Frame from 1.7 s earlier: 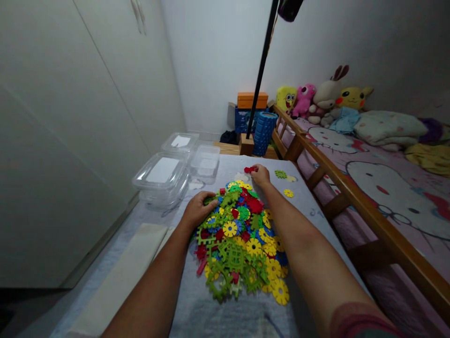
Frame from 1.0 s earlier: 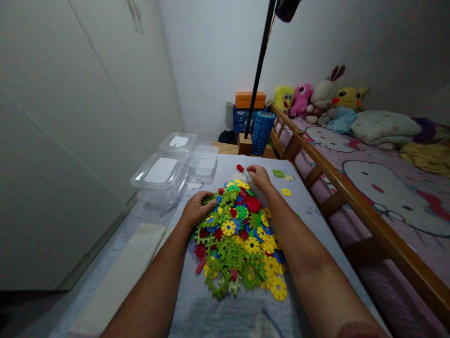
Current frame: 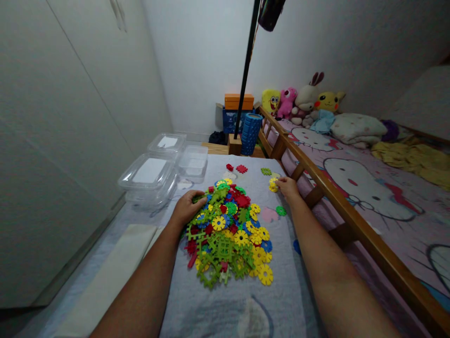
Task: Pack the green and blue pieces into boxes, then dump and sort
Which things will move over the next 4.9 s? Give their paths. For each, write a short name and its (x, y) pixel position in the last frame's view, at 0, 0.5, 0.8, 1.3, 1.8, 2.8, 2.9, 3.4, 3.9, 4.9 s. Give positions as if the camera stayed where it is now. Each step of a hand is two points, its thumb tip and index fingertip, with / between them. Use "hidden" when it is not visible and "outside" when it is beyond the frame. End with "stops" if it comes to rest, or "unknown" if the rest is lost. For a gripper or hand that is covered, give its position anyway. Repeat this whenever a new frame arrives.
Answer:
green flower disc: hidden hidden hidden hidden (241, 189) (279, 210) stops
lime green building piece: hidden hidden hidden hidden hidden hidden hidden (243, 214) (248, 211) (271, 171)
right hand: (275, 182)/(276, 182) (277, 189)/(279, 188) (277, 186)/(278, 187) (274, 188)/(276, 187) (244, 193)/(238, 188) (284, 208)/(283, 207) (279, 205)/(277, 203) (241, 220)/(238, 209) (249, 206)/(252, 204) unknown

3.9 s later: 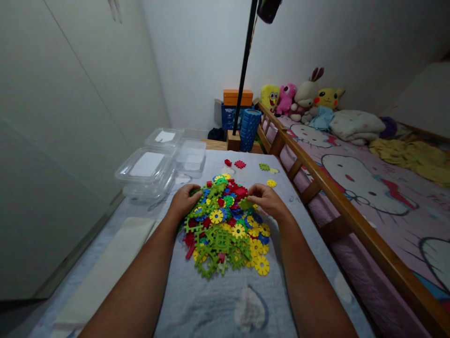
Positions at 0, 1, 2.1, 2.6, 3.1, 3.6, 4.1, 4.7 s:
lime green building piece: (245, 204) (270, 166) stops
red square lattice piece: hidden hidden (251, 203) (248, 179) (239, 164) stops
red gear piece: hidden (243, 192) (243, 192) (243, 192) (243, 192) (243, 192) (241, 192) (245, 178)

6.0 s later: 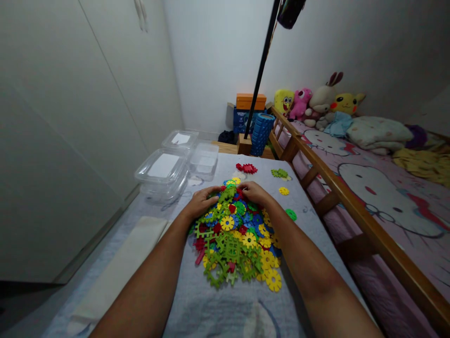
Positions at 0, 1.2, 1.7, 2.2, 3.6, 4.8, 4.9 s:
yellow flower disc: (236, 180) (238, 184) (273, 183) (284, 191) stops
left hand: (219, 199)/(222, 191) (217, 197)/(218, 192) (215, 196)/(216, 191) (212, 195)/(212, 190) (214, 203)/(214, 195) stops
right hand: (244, 195)/(238, 195) (239, 188)/(238, 186) (273, 184)/(277, 185) (288, 192)/(292, 192) (254, 181)/(253, 176) (260, 217)/(259, 208) (260, 219)/(259, 209)

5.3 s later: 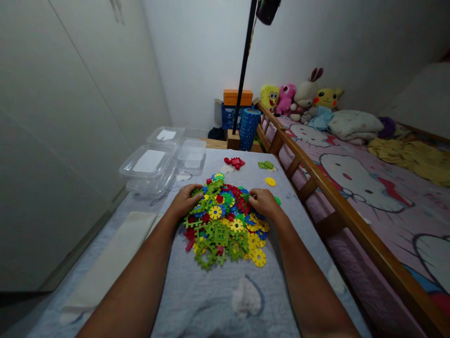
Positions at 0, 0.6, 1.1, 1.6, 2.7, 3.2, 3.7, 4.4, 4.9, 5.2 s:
green flower disc: (247, 197) (277, 199) hidden hidden (273, 198) stops
red building piece: hidden (245, 204) (245, 204) (247, 204) (235, 161) (235, 161) (235, 161) hidden hidden hidden
red building piece: hidden hidden hidden hidden (235, 191) (236, 191) (239, 185) (237, 162) stops
right hand: (250, 199)/(248, 200) (280, 199)/(284, 198) (260, 201)/(260, 199) (251, 204)/(253, 202) (236, 168)/(239, 165) (239, 192)/(239, 192) (242, 187)/(243, 185) (240, 162)/(243, 161) (238, 166)/(241, 163) (224, 179)/(224, 180)

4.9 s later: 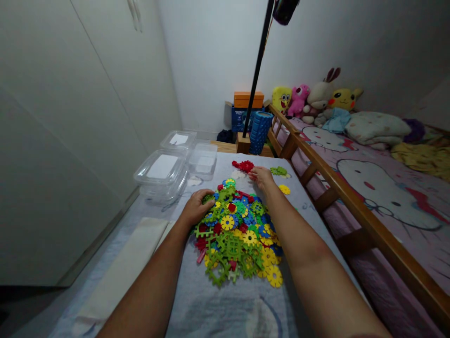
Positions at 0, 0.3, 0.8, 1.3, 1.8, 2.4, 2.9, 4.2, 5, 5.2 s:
lime green gear piece: (229, 192) (230, 190) (234, 185) (278, 184) (277, 172) (276, 169) (276, 169) hidden hidden hidden
lime green building piece: hidden hidden hidden hidden hidden (227, 195) (226, 193) (279, 170) stops
right hand: (250, 172)/(253, 169) (236, 186)/(236, 186) (239, 186)/(238, 182) (280, 185)/(282, 183) (278, 172)/(281, 171) (275, 173)/(278, 171) (230, 193)/(229, 192) (281, 159)/(281, 160) (253, 201)/(251, 198) (253, 201)/(249, 199)

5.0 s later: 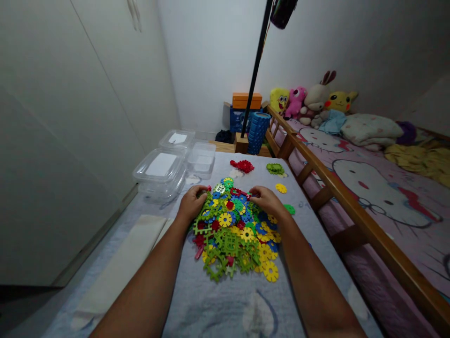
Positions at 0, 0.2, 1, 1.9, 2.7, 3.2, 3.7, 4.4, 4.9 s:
small red connector: (249, 195) (248, 196) (254, 171) (251, 171) hidden hidden hidden hidden hidden
lime green lattice piece: hidden hidden (254, 207) (254, 206) (274, 173) (278, 169) stops
right hand: (250, 199)/(249, 196) (250, 200)/(247, 198) (256, 175)/(253, 172) (257, 203)/(256, 199) (273, 172)/(280, 172) (279, 167)/(284, 166) (268, 182)/(269, 179) (240, 209)/(241, 204) (246, 198)/(246, 198)

